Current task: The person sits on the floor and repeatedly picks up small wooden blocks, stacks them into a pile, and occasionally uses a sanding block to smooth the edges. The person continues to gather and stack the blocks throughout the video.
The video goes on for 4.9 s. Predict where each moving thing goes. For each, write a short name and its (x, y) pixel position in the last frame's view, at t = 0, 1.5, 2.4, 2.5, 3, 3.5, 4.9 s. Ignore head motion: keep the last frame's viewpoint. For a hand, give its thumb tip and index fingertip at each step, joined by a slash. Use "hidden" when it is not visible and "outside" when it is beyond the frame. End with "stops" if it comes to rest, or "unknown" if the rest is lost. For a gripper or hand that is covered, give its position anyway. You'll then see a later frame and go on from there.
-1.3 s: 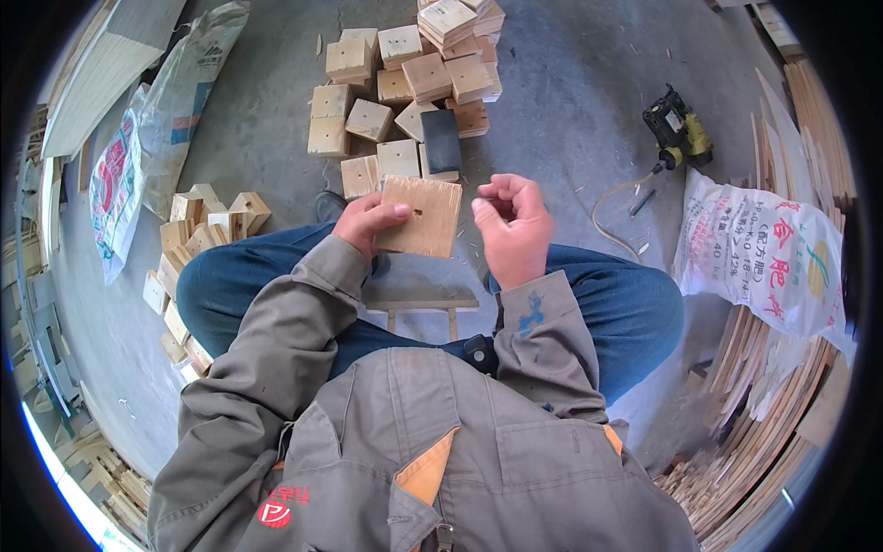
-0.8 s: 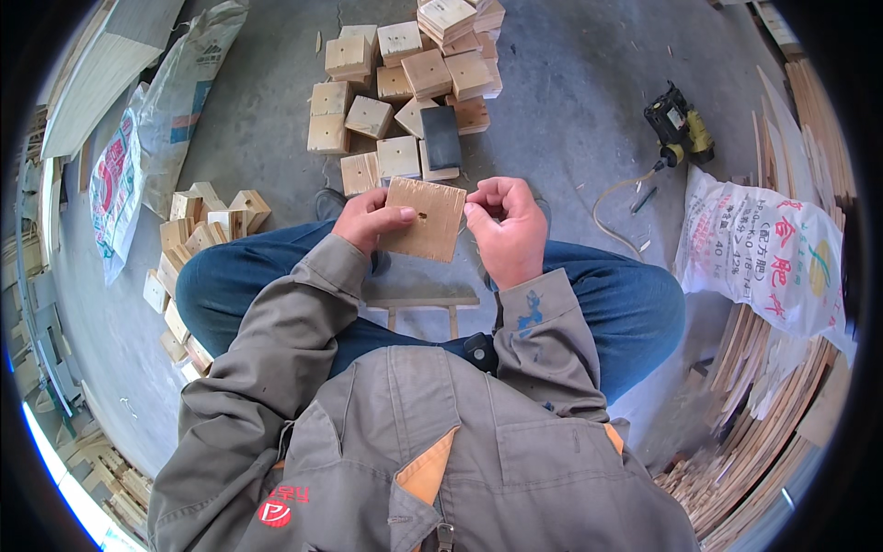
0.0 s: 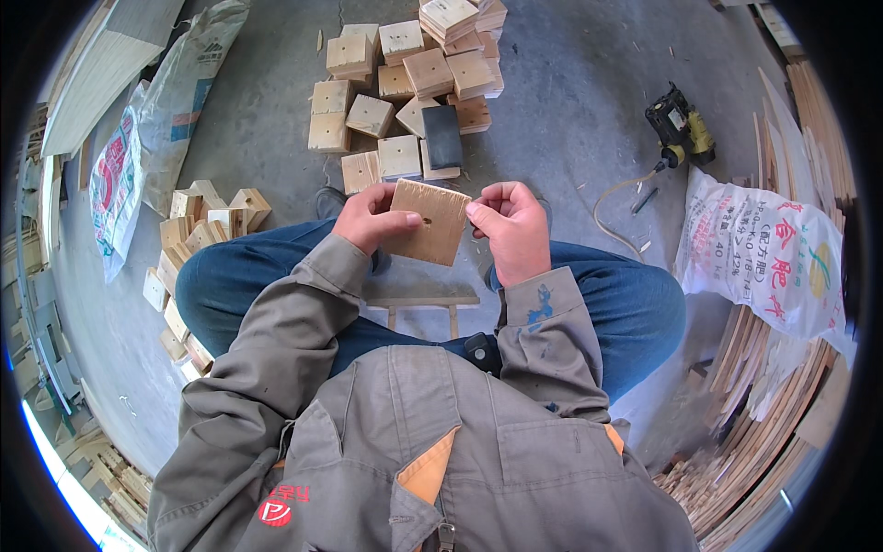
square plywood block with a hole: (428, 222) (404, 185) (409, 195) (408, 191) (385, 167) (343, 148) (336, 390)
left hand: (414, 216)/(411, 193) (372, 175)/(388, 178) (383, 186)/(396, 185) (380, 181)/(392, 182) (346, 161)/(374, 165) (319, 161)/(330, 150) (334, 399)/(337, 393)
right hand: (472, 206)/(484, 197) (461, 213)/(469, 185) (458, 224)/(462, 205) (459, 224)/(465, 205) (452, 204)/(471, 195) (454, 205)/(468, 190) (481, 219)/(488, 211)

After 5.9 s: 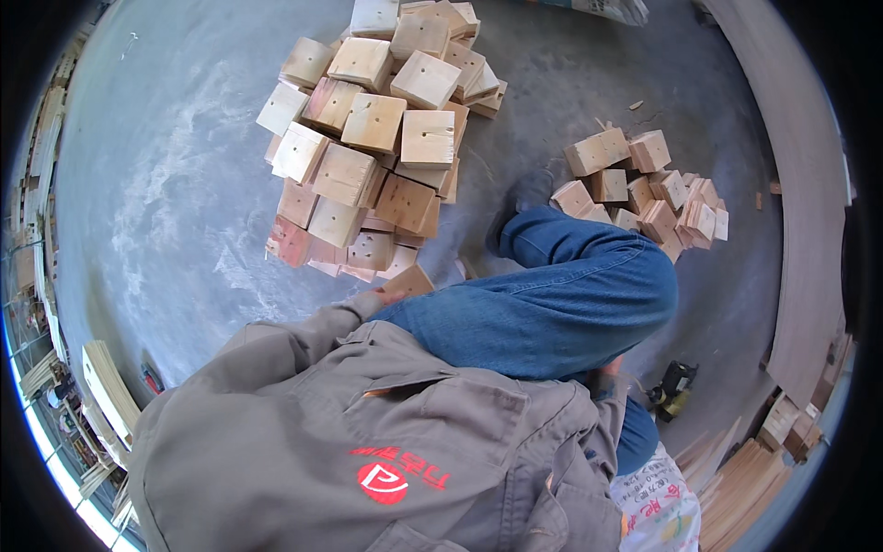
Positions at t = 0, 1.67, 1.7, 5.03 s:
square plywood block with a hole: (410, 284) (435, 259) (443, 258) (402, 247)
left hand: (403, 296)/(399, 290) (428, 271)/(429, 285) (433, 271)/(432, 284) (429, 278)/(433, 264)
right hand: (592, 325)/(596, 320) (575, 341)/(580, 334) (571, 351)/(577, 344) unknown

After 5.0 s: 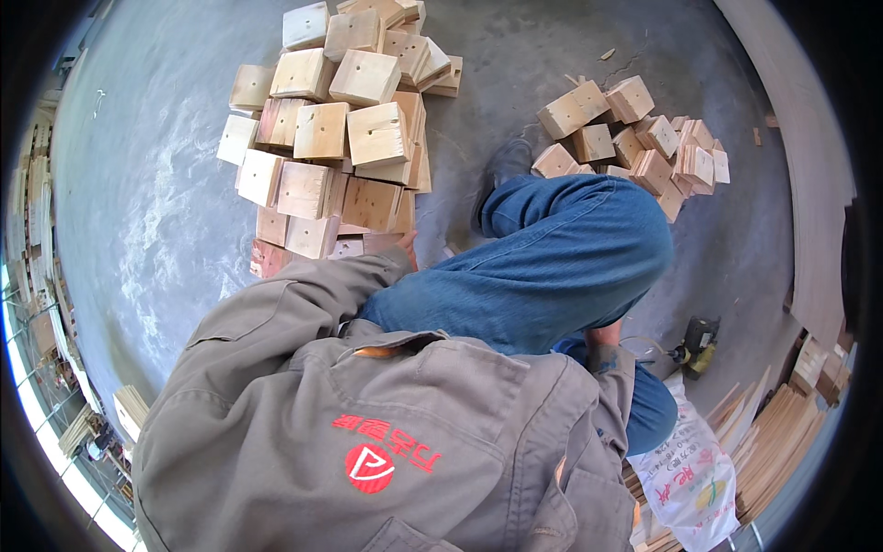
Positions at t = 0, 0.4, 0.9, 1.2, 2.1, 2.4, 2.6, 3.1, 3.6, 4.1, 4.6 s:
left hand: (423, 269)/(425, 255) (414, 284)/(418, 268) (380, 294)/(376, 273) (374, 289)/(372, 266) (363, 265)/(345, 237) (359, 236)/(332, 218) (351, 236)/(334, 218) (389, 270)/(386, 256) (429, 174)/(435, 153) (609, 64)/(619, 37) (671, 149)/(696, 114)

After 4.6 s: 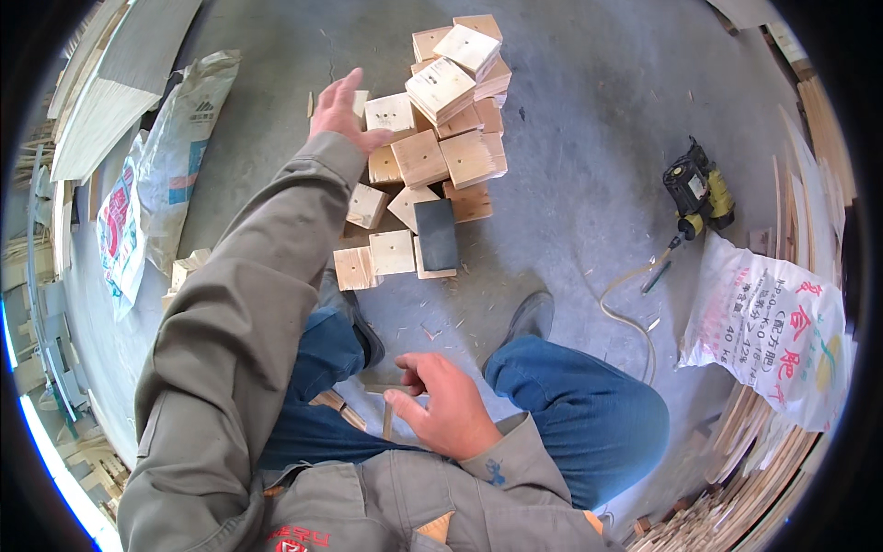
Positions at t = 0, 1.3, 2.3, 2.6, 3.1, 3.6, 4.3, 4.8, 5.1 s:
thick layered plywood block: (441, 91) (272, 250) (427, 460) (431, 447) (389, 433) (311, 430) (252, 490) (287, 465) (285, 473)
left hand: (386, 135)/(353, 71) (251, 315)/(251, 206) (414, 453)/(349, 399) (453, 481)/(355, 358) (392, 432)/(341, 343) (249, 416)/(316, 349) (248, 474)/(242, 457) (312, 453)/(280, 453) (318, 459)/(280, 460)
right hand: (393, 397)/(404, 364) (390, 428)/(395, 394) (464, 447)/(458, 398) (470, 422)/(466, 379) (501, 369)/(502, 350) (457, 378)/(460, 358) (452, 375)/(453, 351) (453, 367)/(455, 346) (446, 367)/(448, 347)

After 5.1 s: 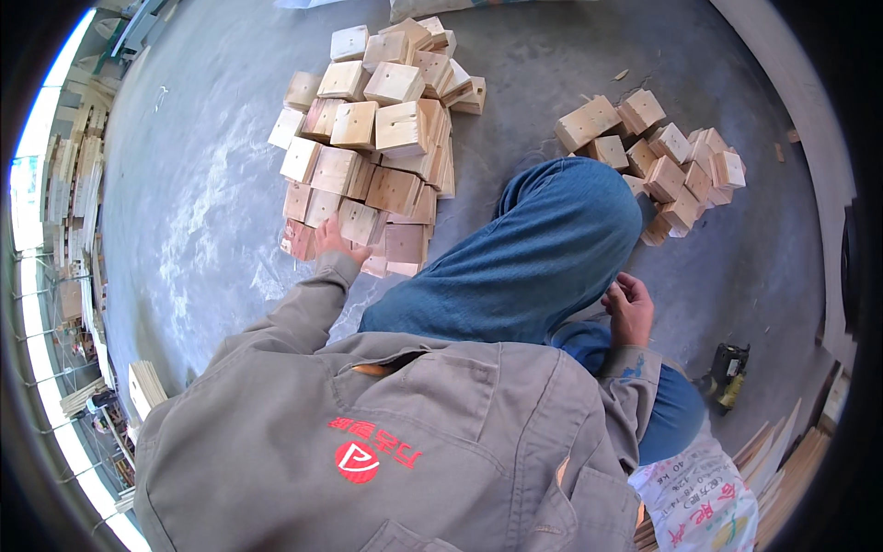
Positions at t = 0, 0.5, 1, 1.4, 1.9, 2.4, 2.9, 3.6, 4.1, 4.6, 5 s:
pale layered plywood block: (576, 177) (576, 177) (576, 177) (576, 177) (576, 177) (565, 181) (566, 193) (622, 268) (621, 265) (623, 263) (609, 254)
left hand: (367, 249)/(333, 213) (398, 235)/(395, 216) (502, 65)/(506, 48) (621, 113)/(635, 87) (564, 186)/(588, 156) (547, 178)/(573, 159) (570, 185)/(554, 184) (603, 300)/(640, 228) (595, 264)/(613, 227) (600, 285)/(609, 214) (600, 254)/(598, 216)
right hand: (611, 283)/(615, 275) (598, 282)/(606, 273) (604, 278)/(615, 264) (612, 275)/(623, 258) (634, 281)/(645, 262) (637, 279)/(643, 266) (631, 282)/(640, 266) (642, 276)/(631, 266) (634, 274)/(641, 271) (653, 274)/(634, 263) (650, 267)/(644, 264)

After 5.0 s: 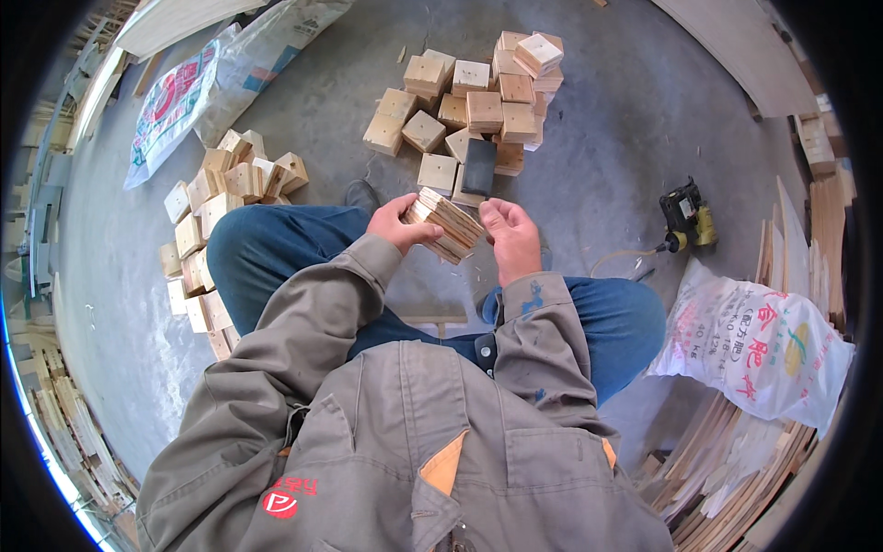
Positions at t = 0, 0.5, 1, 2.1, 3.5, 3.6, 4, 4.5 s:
pale layered plywood block: (444, 225) (448, 235) (444, 234) (440, 231) (430, 198) (428, 198) (418, 173) (164, 149)
left hand: (435, 231)/(422, 198) (439, 230)/(420, 201) (443, 239)/(418, 194) (441, 240)/(414, 191) (405, 193)/(409, 188) (402, 192)/(409, 188) (370, 172)/(417, 181) (114, 203)/(164, 151)
right hand: (482, 207)/(483, 205) (465, 226)/(470, 215) (478, 221)/(482, 211) (493, 223)/(498, 200) (499, 217)/(505, 206) (499, 218)/(505, 206) (487, 222)/(495, 210) (477, 217)/(481, 206)

